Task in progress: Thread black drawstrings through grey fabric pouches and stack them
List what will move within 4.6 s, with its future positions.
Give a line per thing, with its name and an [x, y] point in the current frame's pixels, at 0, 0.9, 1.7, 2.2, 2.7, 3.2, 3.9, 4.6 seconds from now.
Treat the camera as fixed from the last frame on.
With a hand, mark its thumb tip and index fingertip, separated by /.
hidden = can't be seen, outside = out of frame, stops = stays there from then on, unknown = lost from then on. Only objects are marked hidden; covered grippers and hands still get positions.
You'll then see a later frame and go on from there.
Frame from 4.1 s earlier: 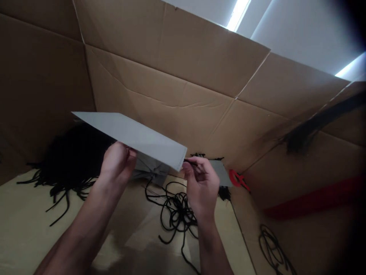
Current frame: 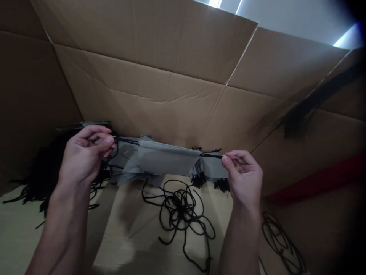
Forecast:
grey INTEX pouch with black drawstrings: [169, 160] [175, 173] [191, 200] [191, 197] [189, 185] [177, 198] [172, 199] [172, 205]
left hand: [115, 140]/[108, 132] [137, 146]/[135, 142] [195, 182]/[192, 193] [187, 179]/[187, 187] [181, 177]/[187, 174] [176, 173]/[183, 165] [186, 183]/[180, 172] [186, 179]/[180, 176]
right hand: [221, 156]/[227, 156] [214, 159]/[219, 159] [186, 178]/[187, 164] [206, 167]/[202, 169] [209, 181]/[204, 191] [191, 178]/[180, 185] [192, 172]/[184, 178] [185, 174]/[187, 171]

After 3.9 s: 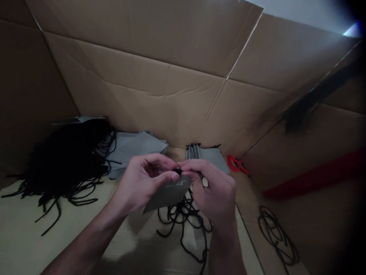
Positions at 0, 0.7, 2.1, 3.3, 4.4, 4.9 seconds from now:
grey INTEX pouch with black drawstrings: [169, 194] [169, 199] [167, 179] [174, 188] [172, 194] [172, 193]
left hand: [183, 178]/[177, 167] [183, 174]/[178, 171] [179, 170]/[175, 165] [178, 164]/[179, 167] [172, 163]/[175, 168] [179, 164]/[175, 166]
right hand: [189, 167]/[181, 173] [182, 168]/[185, 165] [183, 169]/[178, 169] [182, 166]/[188, 162] [177, 167]/[179, 165] [178, 166]/[178, 165]

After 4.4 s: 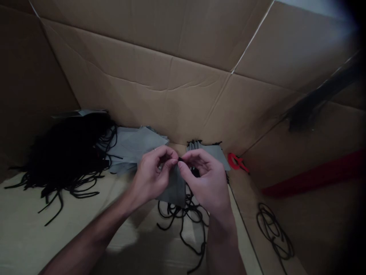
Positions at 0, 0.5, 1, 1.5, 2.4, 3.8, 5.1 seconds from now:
grey INTEX pouch with black drawstrings: [173, 189] [174, 188] [172, 187] [171, 187] [180, 184] [174, 191] [167, 208]
left hand: [174, 159]/[176, 163] [181, 160]/[177, 161] [178, 155]/[173, 159] [171, 148]/[163, 151] [177, 160]/[180, 171] [170, 159]/[172, 169] [176, 164]/[176, 174]
right hand: [179, 163]/[181, 160] [180, 162]/[180, 160] [176, 163]/[177, 159] [179, 164]/[178, 167] [187, 159]/[188, 150] [191, 156]/[191, 159] [186, 165]/[187, 165]

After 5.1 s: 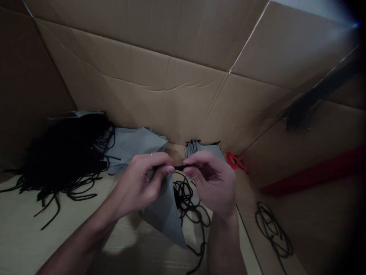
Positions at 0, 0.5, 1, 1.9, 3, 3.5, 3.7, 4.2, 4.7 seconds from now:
grey INTEX pouch with black drawstrings: [165, 210] [165, 208] [160, 219] [164, 214] [169, 202] [169, 202] [171, 203] [169, 208] [164, 216]
left hand: [173, 165]/[173, 175] [170, 166]/[168, 178] [175, 170]/[171, 184] [175, 169]/[168, 183] [171, 166]/[172, 177] [169, 166]/[172, 177] [171, 167]/[174, 178] [170, 169]/[173, 181] [174, 171]/[172, 186]
right hand: [183, 166]/[185, 166] [196, 155]/[192, 166] [177, 175]/[180, 176] [199, 158]/[193, 169] [186, 163]/[189, 165] [193, 159]/[188, 165] [199, 156]/[191, 166] [180, 180]/[182, 175] [185, 177]/[187, 178]

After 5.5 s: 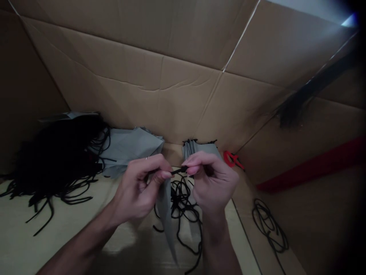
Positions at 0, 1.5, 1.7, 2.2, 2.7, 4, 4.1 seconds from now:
grey INTEX pouch with black drawstrings: [165, 212] [166, 169] [164, 181] [163, 182] [159, 186] [163, 193] [158, 181]
left hand: [169, 170]/[167, 181] [157, 158]/[166, 155] [163, 161]/[174, 159] [162, 158]/[167, 161] [160, 157]/[165, 161] [166, 163]/[170, 160] [168, 164]/[167, 161]
right hand: [191, 157]/[187, 169] [177, 162]/[174, 161] [176, 160]/[172, 160] [192, 155]/[189, 152] [192, 157]/[188, 156] [178, 163]/[169, 171] [180, 162]/[170, 168]

